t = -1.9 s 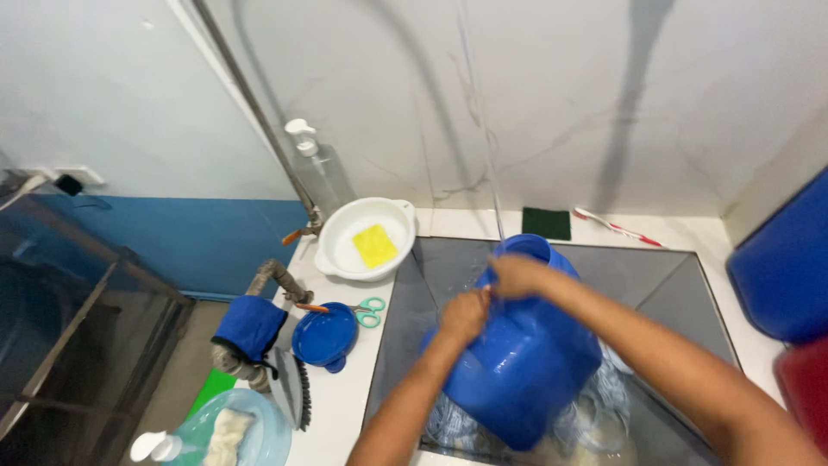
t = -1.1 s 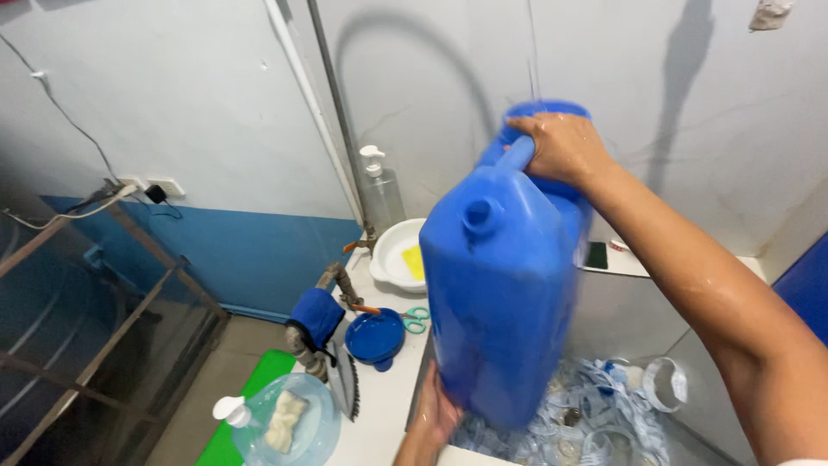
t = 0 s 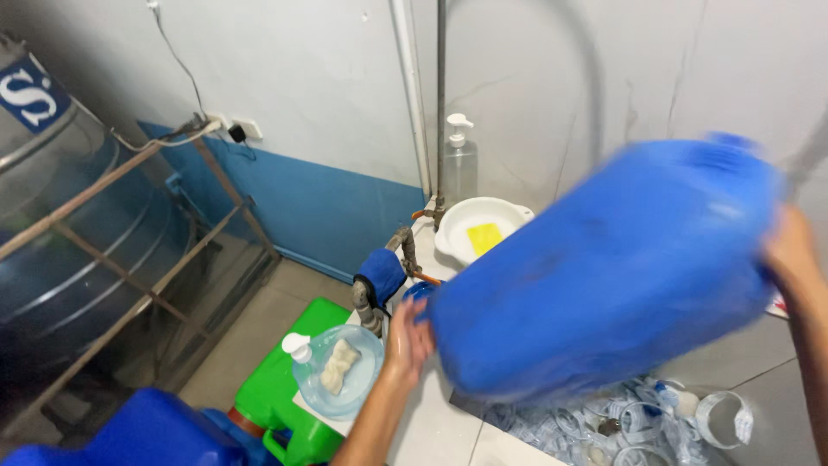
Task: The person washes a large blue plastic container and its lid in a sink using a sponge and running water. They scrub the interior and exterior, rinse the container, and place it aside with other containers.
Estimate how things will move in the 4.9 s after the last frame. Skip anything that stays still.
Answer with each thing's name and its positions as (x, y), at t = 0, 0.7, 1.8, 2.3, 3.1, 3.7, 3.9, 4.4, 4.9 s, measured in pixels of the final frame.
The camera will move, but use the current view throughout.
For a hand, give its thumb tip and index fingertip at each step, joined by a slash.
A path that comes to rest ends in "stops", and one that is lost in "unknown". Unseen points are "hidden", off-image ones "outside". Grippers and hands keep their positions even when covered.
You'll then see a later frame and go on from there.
large blue plastic water container: (608, 272) (791, 364) (777, 358) (765, 346) (740, 294) (649, 392) (634, 390) (504, 325) (537, 336)
orange valve lever: (428, 278) hidden (402, 249) (429, 277) stops
left hand: (415, 299)/(435, 299) (426, 255)/(422, 259) (417, 243)/(397, 234) (457, 273)/(430, 253) (494, 271)/(489, 252) (655, 367)/(641, 353) (612, 359)/(599, 350) (392, 342)/(394, 314) (447, 363)/(438, 323)
right hand: (669, 197)/(683, 195) (710, 359)/(694, 346) (689, 374)/(680, 351) (689, 376)/(683, 351) (762, 393)/(763, 361) (647, 359)/(657, 318) (687, 323)/(682, 289) (647, 286)/(646, 267) (620, 329)/(578, 338)

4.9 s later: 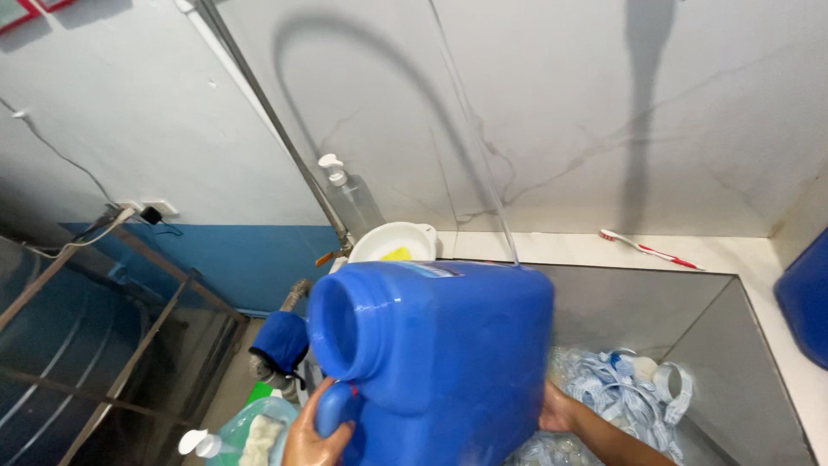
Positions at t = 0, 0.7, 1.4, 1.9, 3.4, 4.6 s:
large blue plastic water container: (440, 362) (447, 360) (439, 357) (445, 351) (561, 352) (573, 386)
dark green scouring pad: hidden hidden hidden (574, 310) (559, 240) (559, 240)
small blue screw cap: (358, 377) (358, 377) (358, 377) (358, 377) (358, 377) (516, 278)
left hand: (346, 422)/(333, 380) (351, 417)/(349, 374) (344, 407)/(341, 369) (361, 398)/(357, 354) (438, 335)/(439, 327) (516, 264)/(519, 263)
right hand: (540, 324)/(506, 341) (555, 288)/(520, 308) (559, 276)/(520, 297) (589, 280)/(565, 290) (521, 303)/(536, 312) (505, 383)/(526, 362)

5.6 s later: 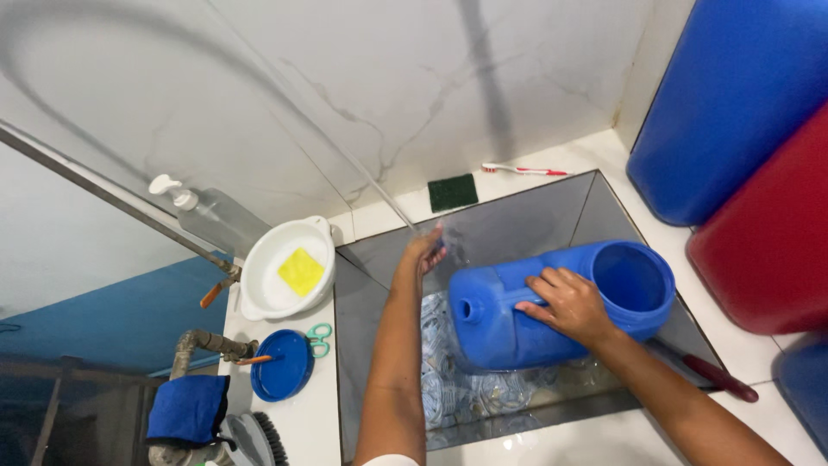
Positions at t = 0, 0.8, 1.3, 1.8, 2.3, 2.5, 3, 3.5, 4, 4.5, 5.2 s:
large blue plastic water container: (556, 308) (547, 313) (546, 315) (526, 321) (521, 322) (522, 317) (508, 318) (519, 313) (520, 314) (525, 321) (585, 344)
small blue screw cap: (439, 245) hidden hidden hidden hidden hidden hidden hidden hidden hidden (497, 393)
left hand: (439, 225)/(440, 234) (457, 275)/(440, 292) (459, 297)/(448, 275) (426, 273)/(416, 290) (429, 276)/(418, 286) (431, 283)/(424, 293) (413, 269)/(413, 286) (421, 268)/(415, 286) (423, 268)/(414, 287) (426, 285)/(420, 304) (344, 344)/(343, 338)
right hand: (517, 308)/(528, 283) (500, 289)/(516, 272) (494, 293)/(514, 278) (463, 306)/(487, 293) (461, 300)/(486, 289) (461, 298)/(488, 288) (445, 284)/(472, 285) (466, 269)/(486, 277) (471, 271)/(484, 280) (476, 284)/(488, 291) (586, 334)/(587, 331)

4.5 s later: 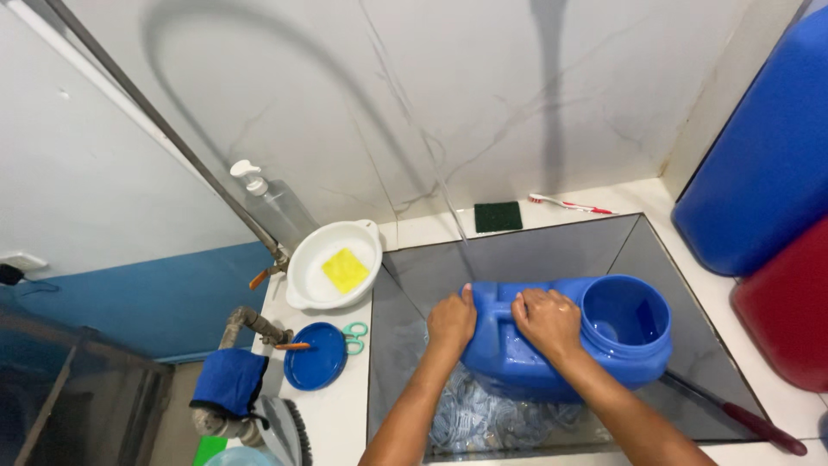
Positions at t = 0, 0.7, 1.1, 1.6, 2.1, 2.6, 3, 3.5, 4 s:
large blue plastic water container: (564, 337) (616, 370) (612, 381) (612, 381) (612, 381) (612, 381) (616, 381) (537, 361) (537, 338)
wide round blue lid: (316, 356) (316, 356) (374, 326) (464, 269) (465, 261) (470, 225) (474, 226) (456, 232) (592, 261)
small blue screw cap: hidden (535, 397) (535, 397) (535, 397) (535, 397) (535, 397) (483, 358) (433, 321) (436, 322)
left hand: (469, 293)/(460, 310) (384, 337)/(384, 331) (403, 333)/(397, 325) (447, 247)/(455, 251) (467, 244)/(469, 242) (460, 277)/(464, 264) (605, 424)/(594, 393) (510, 331)/(502, 281) (516, 308)/(507, 299)
right hand: (522, 295)/(531, 305) (620, 359)/(619, 359) (500, 254)/(500, 260) (458, 224)/(454, 233) (456, 217)/(451, 225) (493, 269)/(472, 259) (489, 270)/(467, 265) (472, 255)/(460, 244) (608, 222)/(603, 223)

